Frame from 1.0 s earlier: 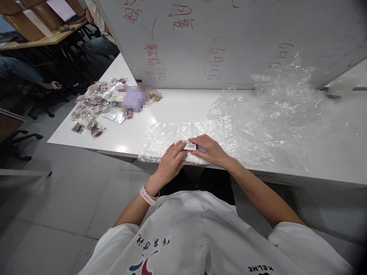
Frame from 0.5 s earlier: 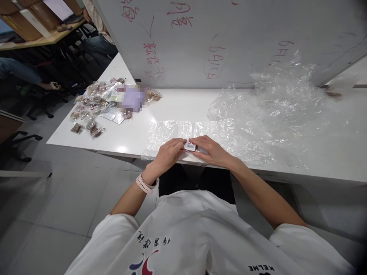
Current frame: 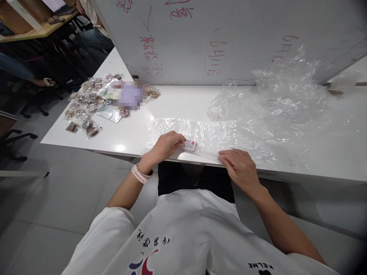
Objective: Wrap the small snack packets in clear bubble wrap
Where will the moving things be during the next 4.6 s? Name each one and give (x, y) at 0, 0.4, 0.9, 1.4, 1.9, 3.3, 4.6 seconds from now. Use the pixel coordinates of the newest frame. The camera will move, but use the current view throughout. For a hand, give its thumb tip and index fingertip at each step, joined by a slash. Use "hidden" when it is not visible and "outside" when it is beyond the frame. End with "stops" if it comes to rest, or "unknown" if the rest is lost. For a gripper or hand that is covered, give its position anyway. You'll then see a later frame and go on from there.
small red and white box: (189, 145) (189, 144) (185, 142) (187, 143) (187, 145) (189, 137) hidden
clear bubble wrap sheet: (189, 137) (188, 137) (185, 134) (186, 135) (183, 135) (186, 136) (174, 142)
left hand: (183, 143)/(185, 144) (184, 140)/(183, 143) (184, 146)/(186, 136) (156, 144)/(152, 146) (179, 148)/(179, 144) (188, 135)/(187, 128) (191, 148)/(193, 136)
right hand: (221, 158)/(218, 160) (213, 153)/(207, 148) (189, 149)/(187, 144) (189, 148)/(187, 146) (189, 151)/(186, 146) (189, 129)/(191, 127) (191, 151)/(185, 139)

